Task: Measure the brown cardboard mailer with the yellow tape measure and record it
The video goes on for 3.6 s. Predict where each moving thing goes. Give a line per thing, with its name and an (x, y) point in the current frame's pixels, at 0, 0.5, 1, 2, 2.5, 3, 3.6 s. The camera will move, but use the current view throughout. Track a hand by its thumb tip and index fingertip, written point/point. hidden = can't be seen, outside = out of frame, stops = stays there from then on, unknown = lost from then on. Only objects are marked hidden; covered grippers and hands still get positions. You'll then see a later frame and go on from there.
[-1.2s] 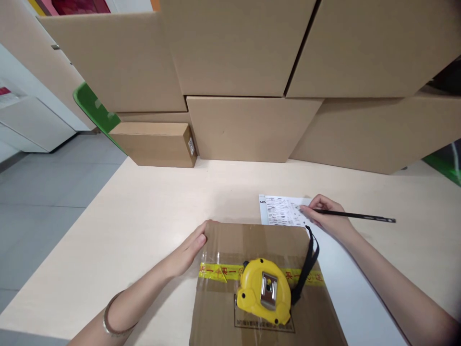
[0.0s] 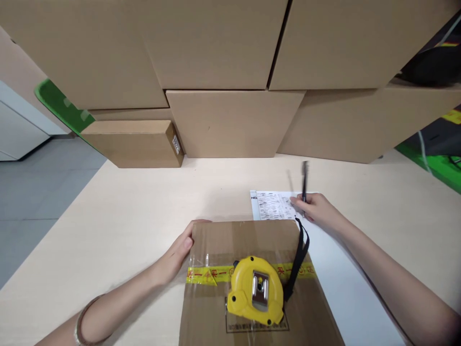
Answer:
yellow tape measure: (256, 290) (256, 290) (250, 276) (262, 258) (267, 251) (269, 244) (272, 235)
black pen: (305, 185) (288, 202) (288, 202) (288, 202) (288, 202) (288, 202) hidden
left hand: (188, 236)/(208, 222) (189, 260)/(211, 235) (177, 248)/(210, 239) (191, 258)/(209, 242) (189, 257)/(211, 240) outside/(227, 277) outside
right hand: (288, 200)/(305, 212) (298, 220)/(286, 204) (250, 301)/(245, 255) unknown

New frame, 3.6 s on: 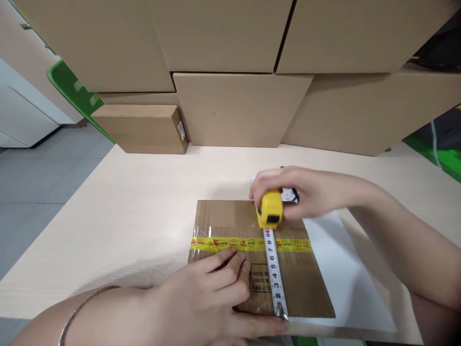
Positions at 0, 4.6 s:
yellow tape measure: (270, 209) (236, 216)
brown cardboard mailer with yellow tape: (256, 257) (248, 227)
left hand: (253, 343)/(291, 323) (204, 197)/(214, 194)
right hand: (280, 210)/(258, 212) (226, 214)/(233, 205)

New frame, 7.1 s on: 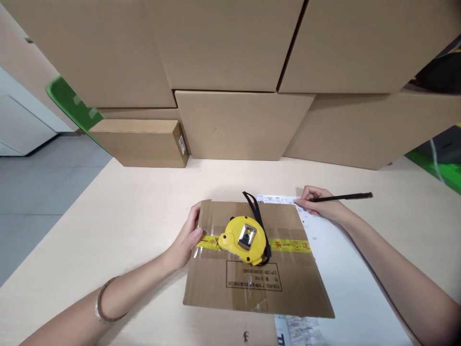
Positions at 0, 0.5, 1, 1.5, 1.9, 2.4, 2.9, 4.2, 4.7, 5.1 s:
yellow tape measure: (244, 239) (244, 239) (244, 239) (244, 239) (244, 239) (223, 225) (229, 226) (230, 232) (285, 289) (260, 187)
black pen: (339, 197) (339, 197) (339, 198) (307, 192) (289, 202) stops
left hand: (201, 225)/(211, 202) (198, 227)/(209, 203) (198, 228)/(209, 203) (199, 227)/(205, 197) (192, 222)/(217, 214) (180, 214)/(214, 208) (198, 222)/(215, 212) (182, 210)/(216, 210) outside/(259, 282) outside/(280, 312)
right hand: (293, 200)/(308, 202) (293, 200)/(308, 203) (294, 200)/(307, 205) (291, 199)/(317, 213) (298, 200)/(287, 191) (226, 239)/(223, 216) (236, 235)/(212, 213) (234, 247)/(218, 221) (297, 292)/(275, 310) (262, 189)/(248, 189)

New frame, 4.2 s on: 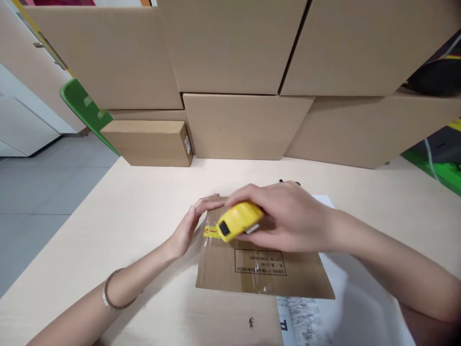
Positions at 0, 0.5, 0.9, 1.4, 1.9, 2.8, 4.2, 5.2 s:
yellow tape measure: (239, 220) (289, 270) (264, 182) (277, 214) (291, 209) (329, 195) (248, 210) (260, 224)
brown cardboard mailer with yellow tape: (262, 247) (262, 247) (262, 247) (262, 247) (262, 247) (269, 231) (270, 236) (263, 243)
left hand: (192, 204)/(223, 205) (258, 322)/(265, 266) (260, 328)/(285, 294) outside/(268, 276) (206, 207)/(203, 193) (211, 276)/(195, 193) (209, 275)/(192, 196) unknown
right hand: (242, 234)/(228, 211) (300, 274)/(280, 288) (266, 184)/(253, 184) (284, 217)/(259, 214) unknown

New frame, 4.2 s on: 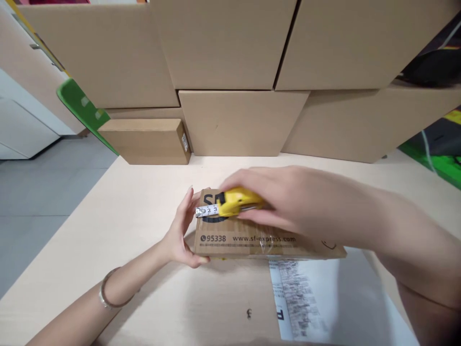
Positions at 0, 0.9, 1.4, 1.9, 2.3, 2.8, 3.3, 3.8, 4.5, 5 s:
yellow tape measure: (241, 202) (255, 217) (257, 216) (257, 216) (257, 216) (257, 216) (257, 216) (257, 216) (209, 217) (314, 210)
black pen: (291, 193) (291, 193) (291, 189) (333, 176) (324, 182) (323, 182) (301, 169) (275, 181) stops
brown cardboard mailer with yellow tape: (265, 229) (258, 236) (255, 240) stops
right hand: (241, 214)/(225, 202) (256, 200)/(256, 198) (287, 191)/(298, 202) (292, 177)/(303, 183) (284, 190)/(299, 191) (284, 190)/(297, 191) (284, 187)/(298, 196) (296, 176)/(299, 181) (207, 232)/(194, 208) (306, 224)/(294, 207)

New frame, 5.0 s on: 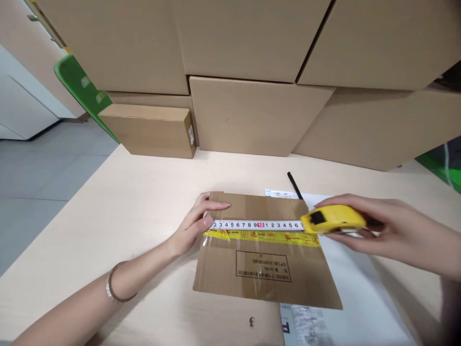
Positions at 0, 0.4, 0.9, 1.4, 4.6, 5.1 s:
yellow tape measure: (333, 220) (301, 226) (245, 236) (289, 255) hidden (233, 203)
brown cardboard mailer with yellow tape: (264, 246) (264, 246) (264, 246) (264, 246) (273, 228) (259, 231)
left hand: (212, 217)/(227, 207) (213, 215)/(226, 207) (202, 207)/(224, 204) (261, 342)/(274, 279) (212, 268)/(216, 211) (214, 261)/(209, 196)

